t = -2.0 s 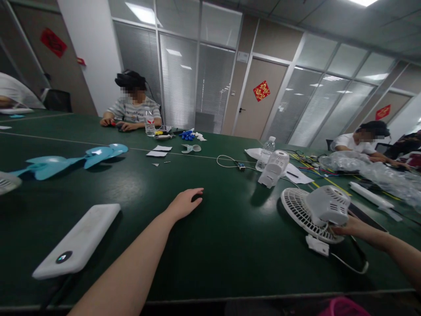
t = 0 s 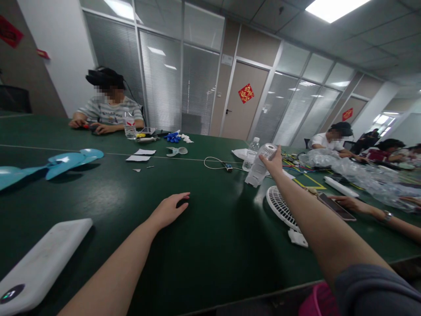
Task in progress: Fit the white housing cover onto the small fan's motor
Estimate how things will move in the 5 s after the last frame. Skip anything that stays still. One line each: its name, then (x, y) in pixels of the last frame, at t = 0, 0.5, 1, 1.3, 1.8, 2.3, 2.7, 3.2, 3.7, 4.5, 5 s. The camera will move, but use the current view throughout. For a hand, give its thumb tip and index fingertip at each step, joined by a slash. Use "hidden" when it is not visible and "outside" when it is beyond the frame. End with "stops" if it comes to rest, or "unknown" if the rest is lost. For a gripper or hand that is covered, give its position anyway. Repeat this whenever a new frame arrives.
small fan motor with white grille: (284, 208) (284, 208) (284, 208) (284, 208) (284, 208) (284, 208) (284, 208) (291, 209) (260, 210) (200, 214) (200, 214)
white vented housing cover: (267, 154) (249, 153) (231, 152) (220, 151) (209, 150) stops
white vented housing cover: (261, 165) (243, 164) (227, 163) (218, 162) (207, 161) stops
stack of white housing covers: (255, 176) (238, 177) (222, 177) (213, 177) (202, 176) stops
left hand: (186, 204)/(189, 193) (186, 204)/(189, 193) (186, 204)/(188, 194) (186, 204)/(189, 193) (187, 203)/(190, 193) (187, 203)/(189, 193) (186, 204)/(189, 193) (186, 205)/(189, 194) (186, 205)/(189, 194) (182, 192)/(186, 188) (186, 195)/(186, 188)

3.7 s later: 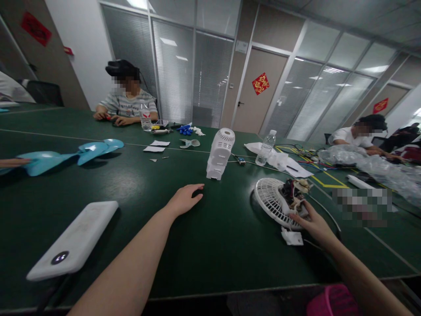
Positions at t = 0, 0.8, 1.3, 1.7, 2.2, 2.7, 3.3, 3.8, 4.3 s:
small fan motor with white grille: (280, 205) (218, 203) (219, 204) (219, 203) (218, 202) (221, 204) (227, 210) (225, 203) (224, 199)
left hand: (201, 195)/(203, 184) (198, 182)/(200, 179) (202, 185)/(201, 179) (202, 184)/(200, 178) (204, 187)/(200, 178) (202, 186)/(199, 178) (201, 185)/(197, 181) (206, 176)/(205, 174) (213, 179)/(211, 174)

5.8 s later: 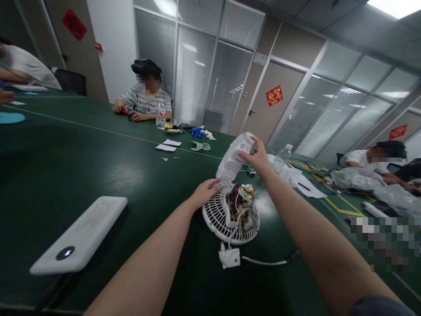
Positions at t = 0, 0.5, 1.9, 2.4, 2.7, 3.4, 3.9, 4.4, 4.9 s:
small fan motor with white grille: (232, 212) (233, 211) (233, 225) stops
white vented housing cover: (245, 150) (254, 150) (249, 196) (244, 199) stops
left hand: (220, 187)/(221, 180) (220, 187)/(221, 181) (249, 218)/(247, 179) (241, 223)/(242, 180) (240, 225)/(242, 182) (240, 222)/(241, 183) (241, 223)/(241, 179) (240, 222)/(240, 181) (238, 226)/(238, 184)

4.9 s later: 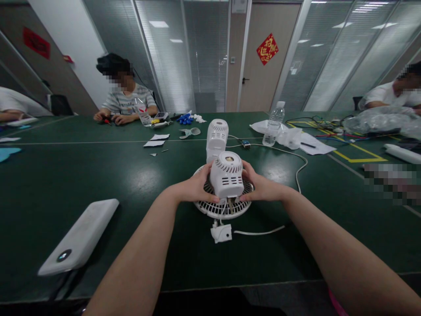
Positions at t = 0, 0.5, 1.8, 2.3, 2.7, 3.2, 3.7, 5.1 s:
left hand: (217, 201)/(216, 160) (216, 199)/(219, 165) (215, 198)/(219, 167) (215, 194)/(219, 168) (212, 186)/(215, 170) (210, 184)/(215, 171) (212, 184)/(216, 170) (217, 199)/(218, 166)
right hand: (240, 201)/(237, 157) (237, 199)/(234, 157) (232, 197)/(231, 157) (233, 196)/(231, 157) (234, 196)/(232, 158) (232, 195)/(231, 157) (236, 197)/(233, 162) (230, 203)/(232, 159)

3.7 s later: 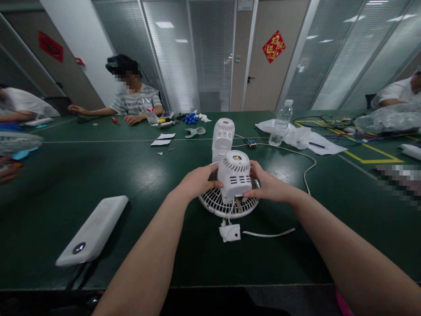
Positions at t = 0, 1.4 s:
left hand: (219, 183)/(223, 169) (225, 198)/(225, 166)
right hand: (244, 196)/(241, 162) (238, 203)/(240, 159)

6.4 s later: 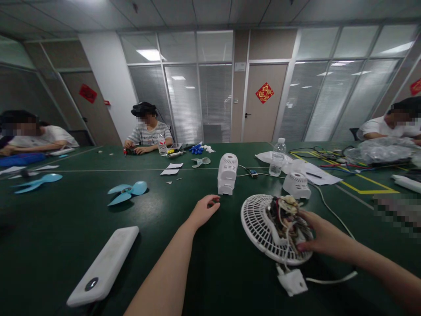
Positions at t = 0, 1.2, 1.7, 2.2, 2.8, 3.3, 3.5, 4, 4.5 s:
small fan motor with white grille: (278, 227) (233, 215) (233, 216) (233, 221) (233, 229) stops
white vented housing cover: (228, 167) (228, 167) (238, 153) (243, 191) (235, 201) stops
left hand: (218, 203)/(219, 197) (217, 200)/(215, 193) (217, 200)/(214, 193) (217, 199)/(215, 192) (229, 222)/(228, 187) (226, 227)/(227, 187) (225, 227)/(227, 188) (226, 226)/(227, 189) (228, 224)/(227, 190)
right hand: (292, 243)/(284, 210) (227, 175)/(237, 154) (234, 165)/(250, 146) (244, 210)/(258, 177) (238, 220)/(248, 187) (243, 224)/(247, 188) stops

